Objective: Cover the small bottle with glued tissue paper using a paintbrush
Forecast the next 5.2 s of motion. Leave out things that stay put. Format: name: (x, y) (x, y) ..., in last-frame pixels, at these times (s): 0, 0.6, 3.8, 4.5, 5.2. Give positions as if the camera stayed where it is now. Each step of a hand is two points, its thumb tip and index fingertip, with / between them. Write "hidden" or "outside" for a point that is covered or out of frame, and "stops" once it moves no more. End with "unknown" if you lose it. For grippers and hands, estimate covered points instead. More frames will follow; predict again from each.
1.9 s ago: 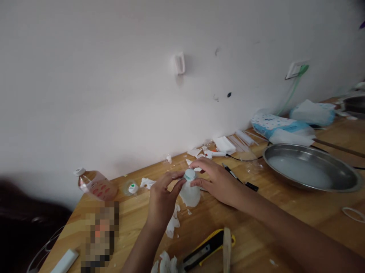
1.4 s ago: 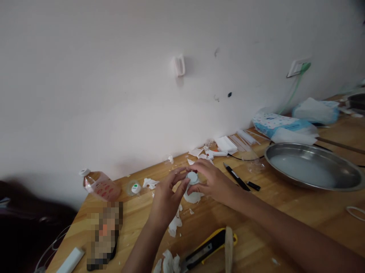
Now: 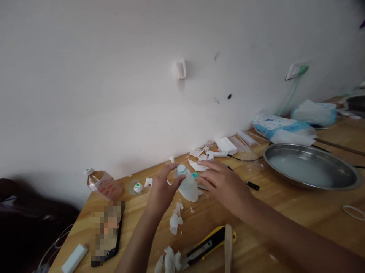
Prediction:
small bottle covered in white tissue: (188, 185) (184, 186) (169, 184) (172, 184) (173, 184)
wooden-handled paintbrush: (228, 249) (228, 249) (279, 167) (196, 165) (193, 160)
left hand: (182, 176)/(179, 166) (173, 173)/(181, 168) (162, 171)/(165, 165) (169, 171)/(170, 167) (163, 171)/(167, 163)
right hand: (202, 179)/(200, 182) (280, 239)/(269, 228) (287, 165)/(290, 169) (206, 153)/(207, 160) (203, 149)/(205, 156)

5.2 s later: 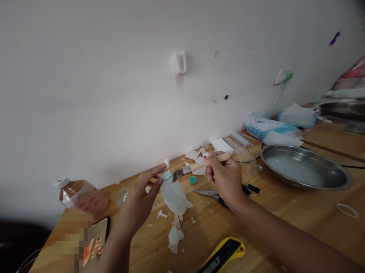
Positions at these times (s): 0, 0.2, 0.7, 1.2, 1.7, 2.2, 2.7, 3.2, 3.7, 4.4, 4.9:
wooden-handled paintbrush: (200, 165) (199, 167) (201, 167) (198, 167) (197, 164) (203, 160) (200, 162) (194, 171) (208, 159) (212, 156) (196, 172)
left hand: (162, 179)/(165, 169) (167, 179)/(168, 169) (167, 182)/(166, 173) (166, 182)/(170, 168) (166, 181)/(170, 170) (169, 182)/(169, 170) (167, 179)/(165, 169) (167, 180)/(166, 170) (167, 180)/(165, 170) (166, 179)/(163, 169) (164, 178)/(161, 170)
right hand: (209, 152)/(210, 159) (207, 153)/(208, 160) (207, 153)/(208, 160) (205, 150)/(204, 160) (210, 149)/(201, 158) (216, 144)/(208, 155) (214, 146)/(207, 157) (206, 157)/(200, 166) (225, 143)/(217, 154) (227, 140)/(220, 152) (205, 160)/(201, 169)

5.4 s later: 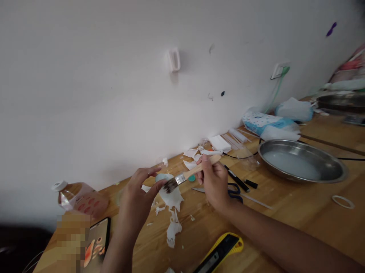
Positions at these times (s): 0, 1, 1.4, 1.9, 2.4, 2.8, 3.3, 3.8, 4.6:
wooden-handled paintbrush: (193, 171) (197, 164) (190, 171) (191, 167) (205, 156) (194, 171) stops
left hand: (163, 179)/(161, 169) (159, 176)/(156, 170) (160, 176)/(156, 171) (158, 176)/(159, 169) (163, 176)/(160, 169) (157, 175)/(158, 169) (159, 175)/(162, 168) (154, 174)/(157, 168) (160, 176)/(162, 170)
right hand: (206, 155)/(201, 164) (207, 151)/(204, 161) (199, 160)/(198, 172) (204, 153)/(200, 164) (217, 143)/(211, 153) (201, 159)/(203, 172) (211, 155)/(204, 164) (206, 158)/(204, 166) (204, 158)/(204, 168)

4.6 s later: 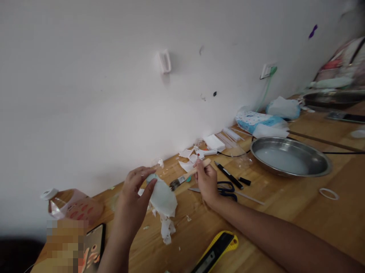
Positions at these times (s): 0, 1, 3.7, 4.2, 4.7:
small bottle covered in white tissue: (163, 196) (165, 198) (161, 204) (163, 199) (165, 205)
wooden-handled paintbrush: (190, 174) (195, 153) (182, 194) (184, 185) (223, 149)
left hand: (154, 179)/(155, 172) (159, 184)/(157, 166) (168, 219)/(159, 173) (169, 222)/(162, 176) (163, 238)/(166, 186)
right hand: (198, 158)/(198, 168) (208, 137)/(202, 149) (197, 202)/(181, 194) (197, 193)/(185, 186) (228, 166)/(219, 158)

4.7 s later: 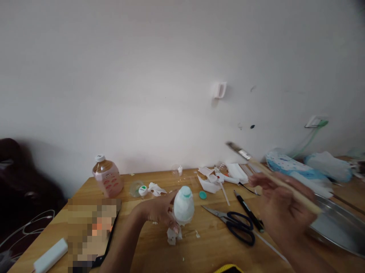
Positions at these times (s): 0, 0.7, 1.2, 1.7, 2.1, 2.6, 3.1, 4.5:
small bottle covered in white tissue: (184, 206) (197, 245) (195, 255) stops
wooden-handled paintbrush: (268, 174) (256, 229) (264, 236) (265, 236) stops
left hand: (177, 234)/(188, 190) (174, 216)/(184, 194) (177, 203)/(184, 200) (181, 197)/(183, 193) (180, 190)/(184, 185) (182, 196)/(186, 192) (182, 194)/(186, 189) (183, 197)/(187, 193)
right hand: (269, 191)/(262, 181) (264, 235)/(255, 229) (278, 238)/(268, 232) (278, 236)/(267, 231) (281, 235)/(270, 230) (281, 234)/(270, 230) (281, 233)/(269, 229) (278, 231)/(269, 229)

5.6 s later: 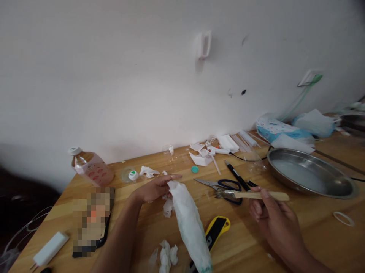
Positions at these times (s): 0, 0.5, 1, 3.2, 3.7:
small bottle covered in white tissue: (190, 225) (187, 227) (180, 218) (130, 238) (128, 238)
wooden-handled paintbrush: (250, 196) (262, 198) (260, 193) (165, 211) (147, 226)
left hand: (174, 189)/(182, 178) (175, 194)/(184, 182) (157, 194)/(161, 181) (104, 264)/(101, 247) (105, 265)/(99, 247)
right hand: (261, 191)/(252, 189) (273, 189)/(265, 191) (272, 185)/(263, 188) (166, 209)/(161, 209) (151, 223)/(147, 226)

